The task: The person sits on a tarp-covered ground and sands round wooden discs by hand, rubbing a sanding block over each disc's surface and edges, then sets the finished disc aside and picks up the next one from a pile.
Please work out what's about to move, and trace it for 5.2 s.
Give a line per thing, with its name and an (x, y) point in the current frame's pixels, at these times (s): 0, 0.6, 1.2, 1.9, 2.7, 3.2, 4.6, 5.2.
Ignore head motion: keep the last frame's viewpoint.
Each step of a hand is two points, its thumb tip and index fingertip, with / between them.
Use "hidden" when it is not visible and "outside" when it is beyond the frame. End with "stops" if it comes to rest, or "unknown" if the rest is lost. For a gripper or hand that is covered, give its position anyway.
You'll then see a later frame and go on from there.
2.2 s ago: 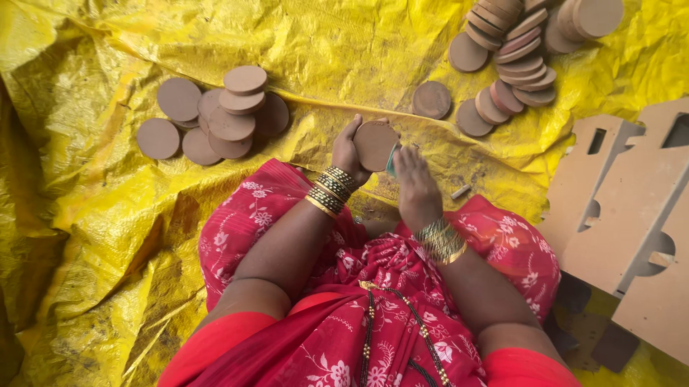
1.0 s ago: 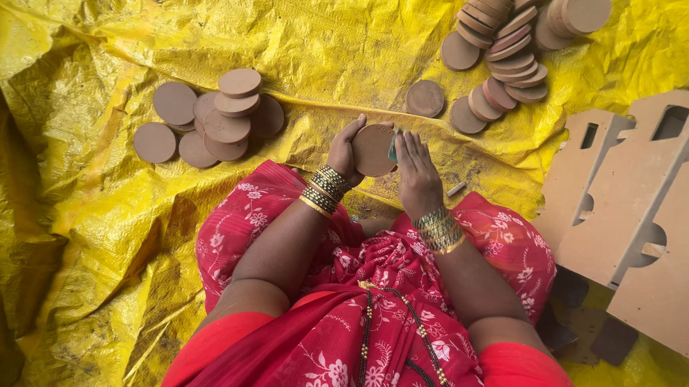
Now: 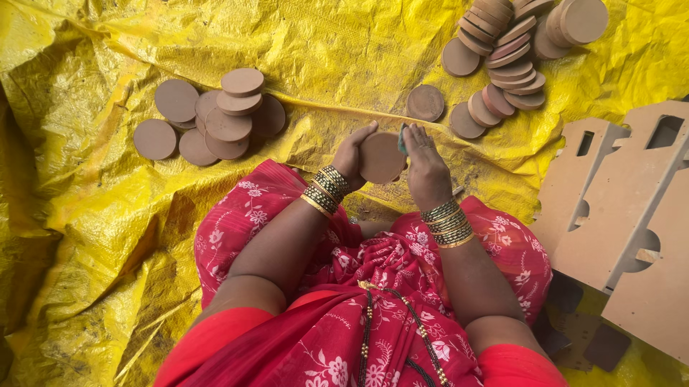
round brown wooden disc: (381, 157) (380, 155) (385, 154) hidden hidden (386, 156) (351, 147) (257, 121)
teal-backed sandpaper piece: (403, 141) (395, 150) (401, 142) (374, 153) (387, 153) (396, 139) (408, 145) (409, 158)
left hand: (373, 127)/(396, 142) (368, 128)/(395, 135) (375, 134)/(395, 140) (377, 133)/(381, 138) (377, 137)/(376, 113) (381, 148)/(381, 119) (321, 112)/(350, 122) (387, 168)/(374, 141)
right hand: (415, 153)/(409, 125) (387, 167)/(407, 133) (398, 157)/(413, 127) (392, 170)/(386, 141) (401, 173)/(390, 145) (408, 168)/(397, 140) (416, 167)/(411, 137) (413, 168)/(403, 140)

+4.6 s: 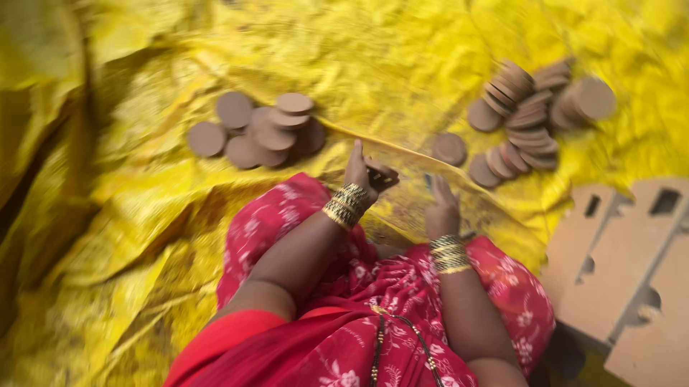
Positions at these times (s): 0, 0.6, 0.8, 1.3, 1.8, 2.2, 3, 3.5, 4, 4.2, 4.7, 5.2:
round brown wooden disc: (377, 175) (301, 137) stops
teal-backed sandpaper piece: (428, 182) (428, 193) (457, 200) (520, 246) (503, 253) (483, 226) (453, 146) (444, 148) hidden hidden hidden hidden
round brown wooden disc: (448, 149) (448, 149) (448, 149) (448, 149) (448, 149) (448, 149) (445, 144) (429, 145) (373, 166) (371, 168) (383, 167) (391, 163)
left hand: (355, 140)/(378, 154) (407, 199)/(397, 174) (399, 229)/(395, 207) (370, 264)/(371, 242) (386, 262)/(374, 249) (393, 251)/(381, 242) (397, 192)/(395, 185) (396, 190)/(382, 166) (374, 170)/(376, 170) (371, 169)/(373, 169) (384, 167)/(386, 168) (393, 163)/(395, 165)
right hand: (433, 203)/(432, 175) (430, 203)/(425, 177) (449, 203)/(453, 183) (533, 251)/(539, 236) (508, 248)/(515, 236) (487, 216)/(495, 203) (426, 145)/(461, 136) (433, 152)/(440, 148) (387, 220)/(385, 218) (366, 251)/(370, 249) (384, 251)/(406, 252) (388, 254)/(409, 253)

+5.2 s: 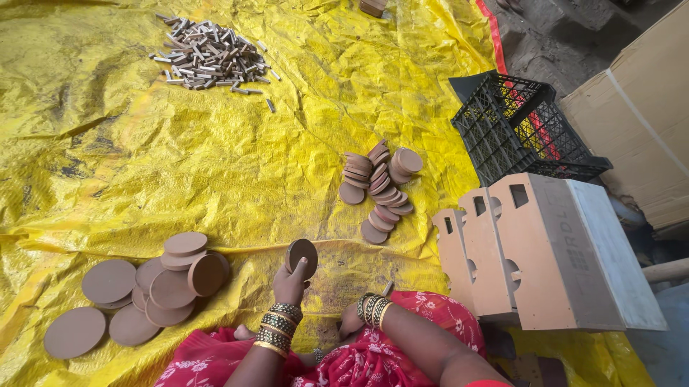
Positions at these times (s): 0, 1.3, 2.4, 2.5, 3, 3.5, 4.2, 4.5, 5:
teal-backed sandpaper piece: hidden hidden (337, 274) (328, 281) (328, 284) (339, 272) (341, 276) (351, 264) (329, 268)
round brown wooden disc: (301, 259) (306, 268) (318, 286) (319, 286) (320, 287) (322, 289) (324, 284) stops
left hand: (303, 258)/(305, 259) (311, 265)/(310, 270) (324, 291)/(318, 276) (326, 293)/(322, 287) (326, 295)/(322, 287) (327, 295)/(323, 280) (333, 289)/(331, 274) (328, 288)/(326, 277) (329, 288)/(326, 278)
right hand: (337, 345)/(352, 333) (344, 341)/(358, 333) (333, 264)/(337, 251) (323, 271)/(329, 254) (325, 272)/(328, 262) (335, 264)/(337, 257) (341, 259)/(336, 263) (339, 257)/(345, 254) (336, 265)/(332, 256)

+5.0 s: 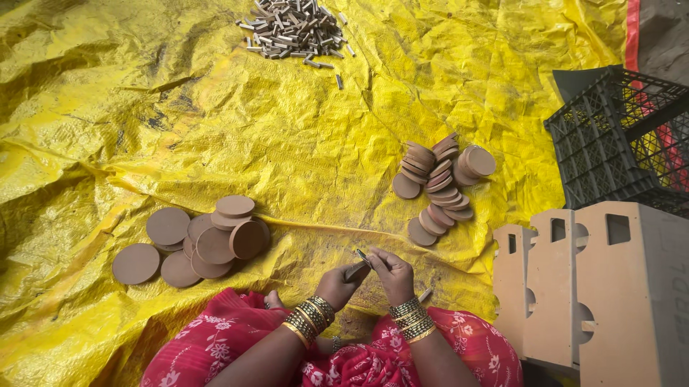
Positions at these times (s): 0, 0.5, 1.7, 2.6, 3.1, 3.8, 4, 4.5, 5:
round brown wooden disc: (355, 270) (354, 276) (363, 285) (365, 284) (361, 287) (360, 286) (373, 285) (361, 291) (363, 291)
left hand: (362, 280)/(361, 269) (365, 281)/(364, 277) (364, 291)/(366, 284) (367, 293)/(368, 282) (367, 294)/(360, 292) (370, 295)/(365, 292) (372, 293)/(374, 281) (369, 297)/(363, 298) (369, 299)/(365, 294)
right hand: (373, 258)/(371, 248) (363, 261)/(361, 260) (366, 254)/(373, 269) (374, 250)/(371, 262) (371, 254)/(372, 266) (365, 256)/(368, 267) (381, 250)/(384, 261) (371, 254)/(371, 268) (371, 252)/(371, 264)

